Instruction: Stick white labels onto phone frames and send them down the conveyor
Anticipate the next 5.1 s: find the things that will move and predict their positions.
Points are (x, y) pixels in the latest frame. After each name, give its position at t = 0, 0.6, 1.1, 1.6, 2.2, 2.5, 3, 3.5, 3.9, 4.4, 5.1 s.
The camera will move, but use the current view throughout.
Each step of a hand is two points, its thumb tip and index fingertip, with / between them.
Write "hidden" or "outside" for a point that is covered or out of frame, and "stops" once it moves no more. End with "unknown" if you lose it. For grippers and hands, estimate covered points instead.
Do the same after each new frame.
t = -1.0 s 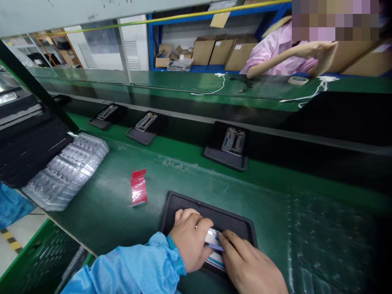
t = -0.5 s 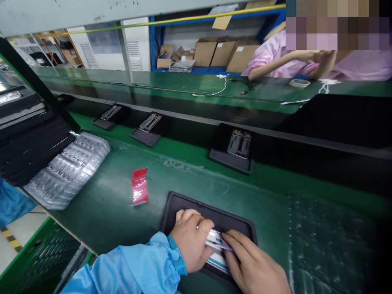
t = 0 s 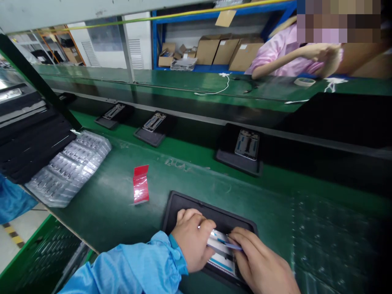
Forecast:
thin purple plastic pry tool: (233, 247) (225, 245) (224, 245) (223, 247) (227, 250) (226, 247) (224, 245) (224, 246) (223, 245) (220, 249) (259, 248)
right hand: (236, 243)/(228, 235) (229, 240)/(223, 234) (228, 243)/(223, 235) (228, 245)/(220, 234) (229, 247)/(224, 234) (229, 243)/(222, 234) (228, 240)/(221, 233) (224, 240)/(222, 234) (227, 243)/(221, 235) (226, 247)/(221, 235) (243, 244)/(237, 240)

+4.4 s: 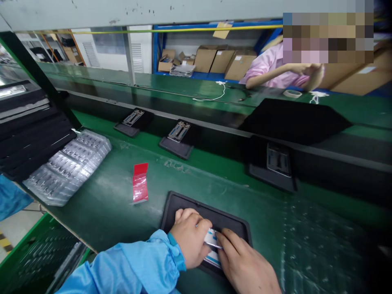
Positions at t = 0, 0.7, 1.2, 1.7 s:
thin purple plastic pry tool: (216, 247) (252, 245) (251, 249) (246, 255)
right hand: (222, 244)/(217, 234) (238, 241)/(232, 238) (237, 243)/(233, 239) (233, 246)/(228, 242)

